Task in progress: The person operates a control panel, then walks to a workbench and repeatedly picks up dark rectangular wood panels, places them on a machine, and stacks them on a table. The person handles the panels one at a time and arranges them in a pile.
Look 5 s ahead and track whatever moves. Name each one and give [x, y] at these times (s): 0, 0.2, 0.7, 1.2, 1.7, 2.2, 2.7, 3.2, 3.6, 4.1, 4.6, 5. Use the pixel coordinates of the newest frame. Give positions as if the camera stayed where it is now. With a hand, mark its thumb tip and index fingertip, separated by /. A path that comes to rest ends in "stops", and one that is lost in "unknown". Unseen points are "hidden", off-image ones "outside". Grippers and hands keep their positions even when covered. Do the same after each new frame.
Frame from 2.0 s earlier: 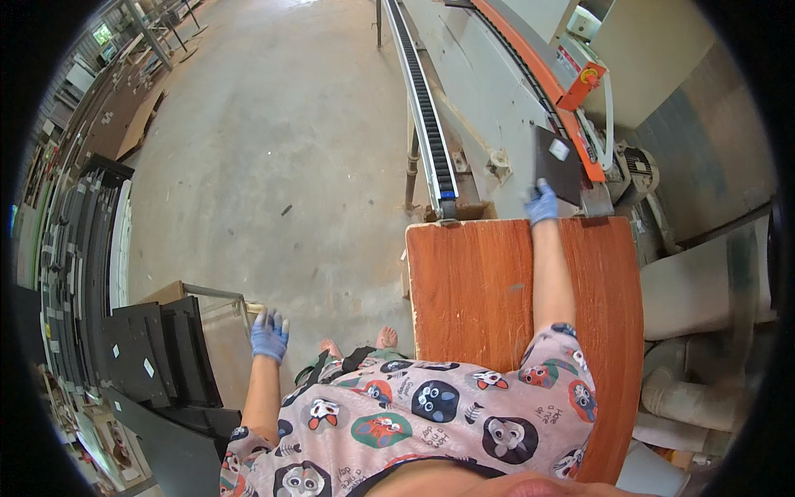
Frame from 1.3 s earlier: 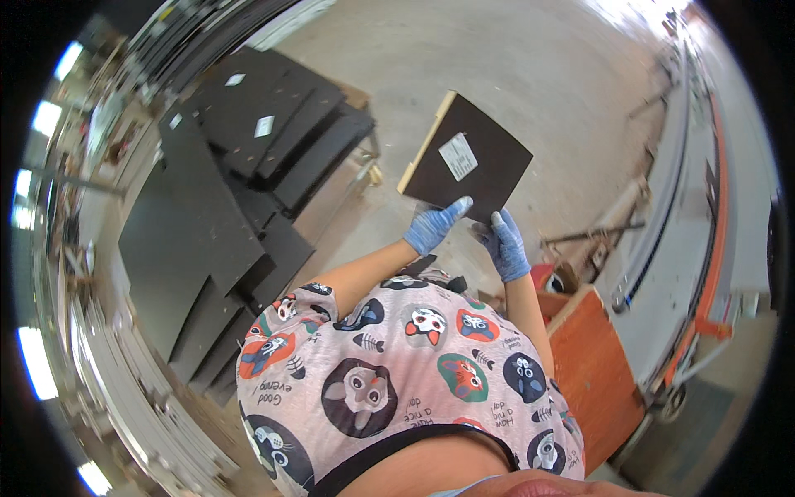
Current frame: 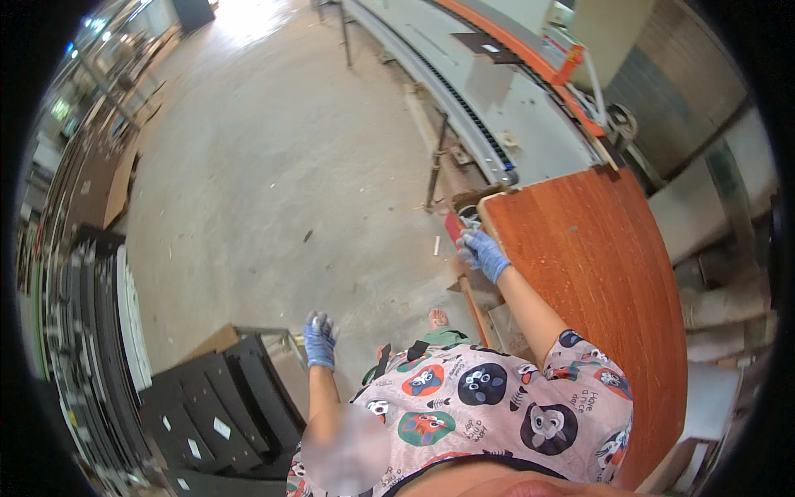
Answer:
long narrow dark wood strip: [596, 147] [596, 147] [596, 147] [628, 164] [638, 213] [609, 273] [510, 205] [341, 242] [344, 261] [305, 317] [311, 401] [270, 436]
large dark notched panel with white label: [486, 48] [486, 48] [486, 48] [486, 48] [486, 48] [557, 145] [410, 232] [258, 351] [234, 385] [213, 372] stops
left hand: [311, 319]/[309, 312] [337, 309]/[335, 303] [333, 324]/[331, 316] [314, 315]/[314, 308] [552, 175]/[547, 183] [530, 151]/[531, 160] [339, 267]/[341, 274] [292, 402]/[302, 406] [270, 423]/[272, 420] [300, 363]/[297, 358] [341, 375]/[337, 372] [295, 416]/[289, 429]
right hand: [465, 238]/[461, 235] [517, 207]/[513, 205] [553, 126]/[548, 128] [641, 184]/[653, 194] [640, 265]/[635, 262] [625, 330]/[617, 318] [563, 235]/[547, 231] [428, 190]/[417, 203] [421, 207]/[412, 217] [372, 244]/[365, 251] [358, 325]/[346, 324] [323, 414]/[298, 403]

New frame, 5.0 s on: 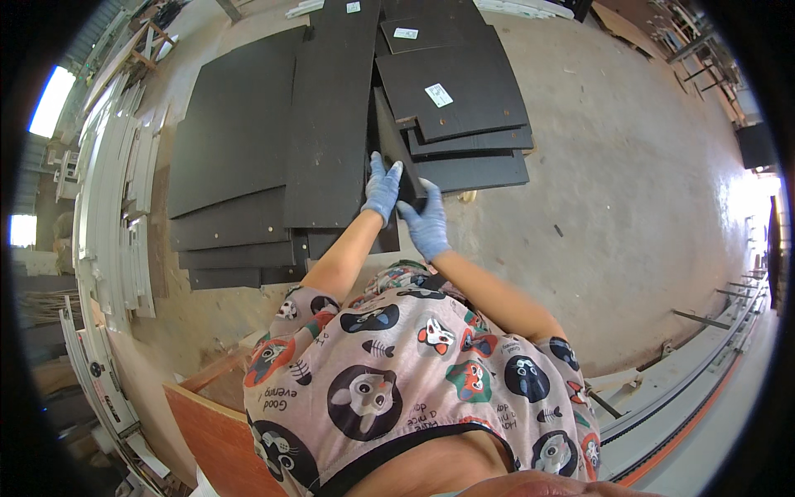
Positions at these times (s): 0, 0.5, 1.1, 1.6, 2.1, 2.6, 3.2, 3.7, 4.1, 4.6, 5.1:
long narrow dark wood strip: [396, 147] hidden hidden hidden hidden hidden [471, 153] [471, 153] [471, 153] hidden hidden
small dark square panel with holes and white label: hidden hidden hidden hidden outside [651, 384] [573, 253] [555, 165] [551, 153] [525, 152] hidden
left hand: [398, 169]/[379, 155] [421, 203]/[425, 172] [563, 293]/[581, 289] [574, 296]/[582, 292] [569, 261]/[576, 257] [614, 360]/[618, 349] [567, 239]/[558, 218] [490, 225]/[482, 212] [499, 224]/[491, 212] [609, 253]/[607, 247] [596, 225]/[589, 222]
right hand: [401, 205]/[417, 181] [454, 237]/[458, 224] [536, 372]/[536, 370] outside/[559, 490] outside [629, 396]/[632, 390] [598, 276]/[591, 266] [564, 186]/[564, 189] [563, 169]/[560, 177] [634, 315]/[628, 310] [671, 295]/[668, 290]

